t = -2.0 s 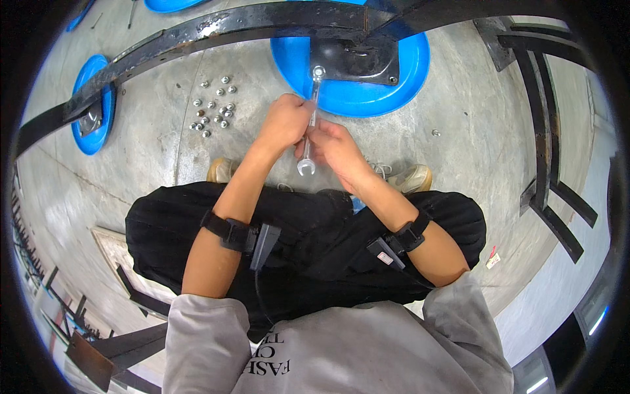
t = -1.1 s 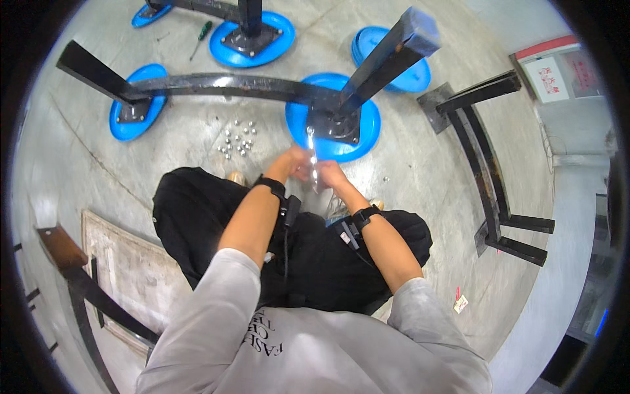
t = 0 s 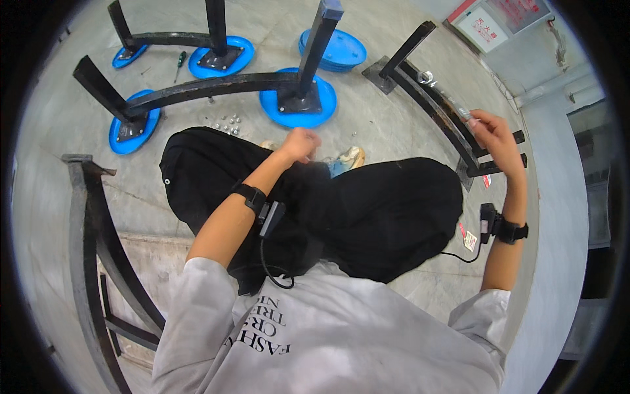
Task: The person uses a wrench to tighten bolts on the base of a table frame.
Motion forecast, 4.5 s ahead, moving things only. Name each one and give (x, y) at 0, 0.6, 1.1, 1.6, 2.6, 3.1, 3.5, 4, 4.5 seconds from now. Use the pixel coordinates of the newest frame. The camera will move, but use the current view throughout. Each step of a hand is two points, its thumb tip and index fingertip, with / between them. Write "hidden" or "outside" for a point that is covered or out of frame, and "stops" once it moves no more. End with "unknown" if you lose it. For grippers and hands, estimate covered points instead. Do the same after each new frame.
silver combination wrench: (451, 101) (341, 106) (306, 118) (304, 129) (314, 128) (293, 135) (290, 134) (304, 117) (294, 131)
left hand: (320, 145)/(320, 146) (306, 153)/(301, 150) (318, 177)/(314, 177) (299, 155)/(285, 159) (312, 161)/(302, 165) (289, 127)/(292, 138) (290, 130)/(289, 141) (281, 125)/(283, 131) (281, 128)/(282, 127)
right hand: (471, 123)/(464, 123) (353, 115)/(354, 121) (314, 126)/(308, 130) (309, 136)/(305, 139) (320, 136)/(317, 140) (298, 142)/(295, 148) (292, 137)/(288, 144) (316, 120)/(325, 125) (298, 137)/(299, 147)

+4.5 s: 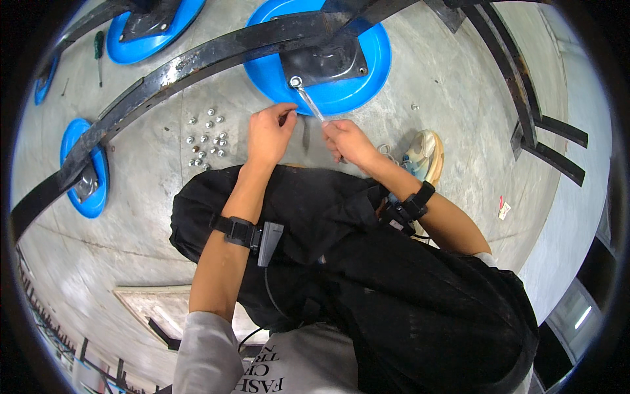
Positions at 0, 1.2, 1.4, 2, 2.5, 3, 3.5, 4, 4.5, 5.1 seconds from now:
silver combination wrench: (316, 112) (330, 97) (361, 107) (442, 128) (429, 135) (417, 142) (416, 144) (415, 145) (414, 147) (425, 152)
single silver cap nut: hidden hidden hidden (206, 163) (206, 163) (206, 163) (204, 165) (215, 173) (214, 177) (216, 193)
left hand: (294, 114)/(294, 108) (165, 163)/(177, 164) (190, 196)/(172, 187) (214, 185)/(193, 180) (201, 178)/(199, 172) (223, 188)/(220, 185) (207, 169)/(196, 167) (221, 177)/(211, 170) (221, 179)/(213, 174) (193, 148)/(182, 133)
right hand: (324, 124)/(328, 141) (341, 108)/(349, 123) (371, 121)/(374, 135) (448, 143)/(442, 155) unknown

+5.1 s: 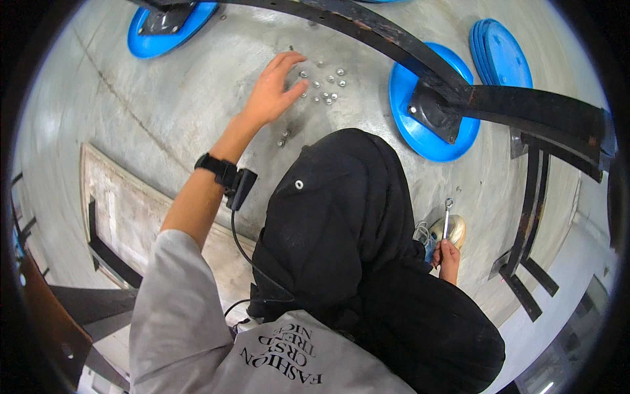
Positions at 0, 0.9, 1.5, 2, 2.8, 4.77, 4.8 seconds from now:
bunch of silver cap nuts: (323, 85) (331, 86) (324, 88) (324, 94) (318, 103) (297, 127) (298, 127)
left hand: (305, 82)/(306, 62) (341, 93)/(336, 79) (333, 92)/(331, 84) (335, 97)/(330, 87) (327, 106)/(325, 98) (287, 114)/(295, 109) (288, 114)/(296, 110)

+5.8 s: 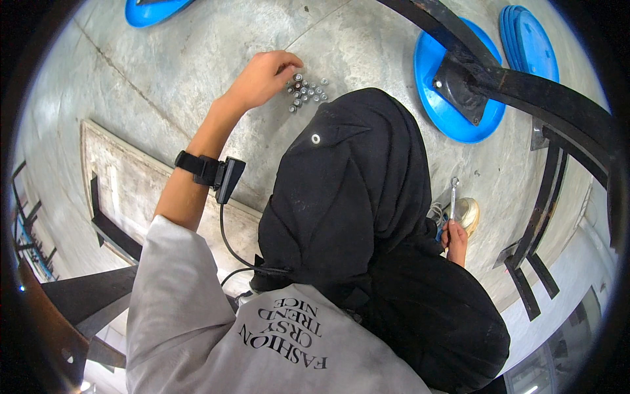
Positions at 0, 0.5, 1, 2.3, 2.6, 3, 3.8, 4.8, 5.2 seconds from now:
silver combination wrench: (453, 206) (452, 203) (451, 208) (452, 208) (454, 207) (455, 207) (471, 182) (468, 165) (444, 143)
bunch of silver cap nuts: (306, 92) (317, 85) (316, 91) (324, 107) (310, 107) (310, 107) hidden hidden hidden
left hand: (294, 70)/(299, 68) (315, 80)/(325, 69) (296, 60)/(314, 60) (320, 100)/(330, 101) (283, 118)/(278, 101) (294, 137)/(290, 119) (230, 62)/(243, 51) (393, 192)/(401, 173) (393, 191)/(400, 174)
right hand: (453, 221)/(445, 230) (453, 218)/(445, 227) (450, 221)/(442, 231) (452, 223)/(444, 233) (454, 224)/(445, 233) (455, 222)/(446, 231) (471, 200)/(462, 209) (465, 188)/(456, 191) (444, 164)/(436, 167)

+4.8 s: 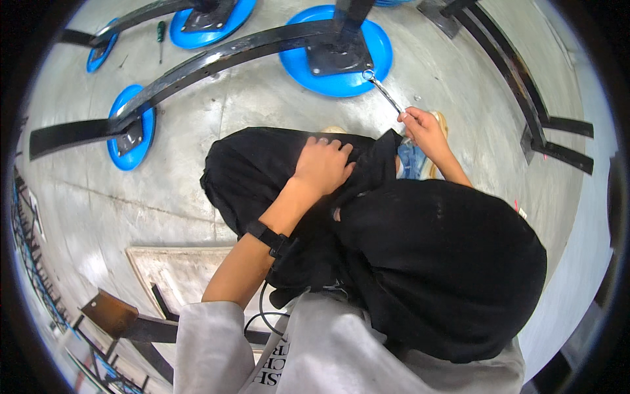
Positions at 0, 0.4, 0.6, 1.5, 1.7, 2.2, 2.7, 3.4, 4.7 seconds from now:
silver combination wrench: (390, 99) (362, 103) (359, 103) (350, 86) (342, 95) (339, 103) (338, 105) (337, 107) (348, 101)
left hand: (350, 166)/(348, 148) (351, 165)/(349, 150) (350, 160)/(349, 146) (316, 104)/(315, 104) (320, 108)/(321, 103) (314, 97)/(315, 88) (317, 105)/(325, 84) (323, 110)/(324, 86) (324, 126)/(322, 113)
right hand: (403, 117)/(401, 125) (375, 116)/(375, 123) (371, 115)/(372, 123) (365, 99)/(364, 109) (354, 106)/(352, 116) (346, 111)/(343, 122) (342, 111)/(340, 124) (341, 112)/(340, 126) (359, 115)/(359, 127)

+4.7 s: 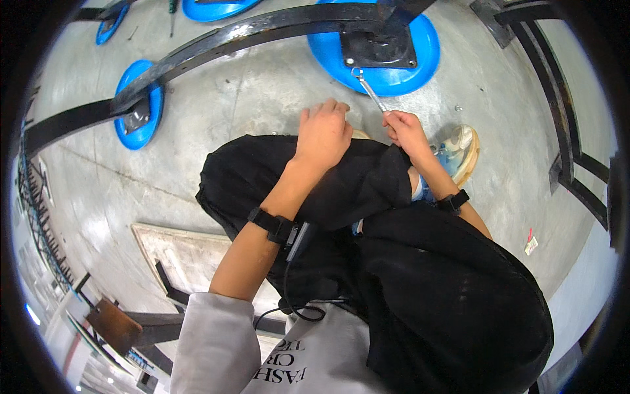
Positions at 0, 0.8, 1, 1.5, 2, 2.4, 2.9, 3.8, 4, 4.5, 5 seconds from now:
silver combination wrench: (375, 98) (403, 99) (411, 100) (426, 101) stops
left hand: (345, 127)/(345, 110) (453, 162)/(452, 146) (465, 217)/(459, 200) (285, 162)/(259, 152) (283, 153)/(258, 142) (294, 156)/(279, 132) (291, 168)/(279, 145) (307, 160)/(289, 140) (303, 153)/(286, 137) (299, 150)/(289, 142) (297, 166)/(285, 150)
right hand: (385, 117)/(384, 130) (437, 136)/(430, 137) (449, 135)/(442, 135) (442, 142)/(438, 149) (441, 145)/(437, 154) (440, 146)/(437, 157) (440, 149)/(437, 158) (443, 150)/(438, 155) stops

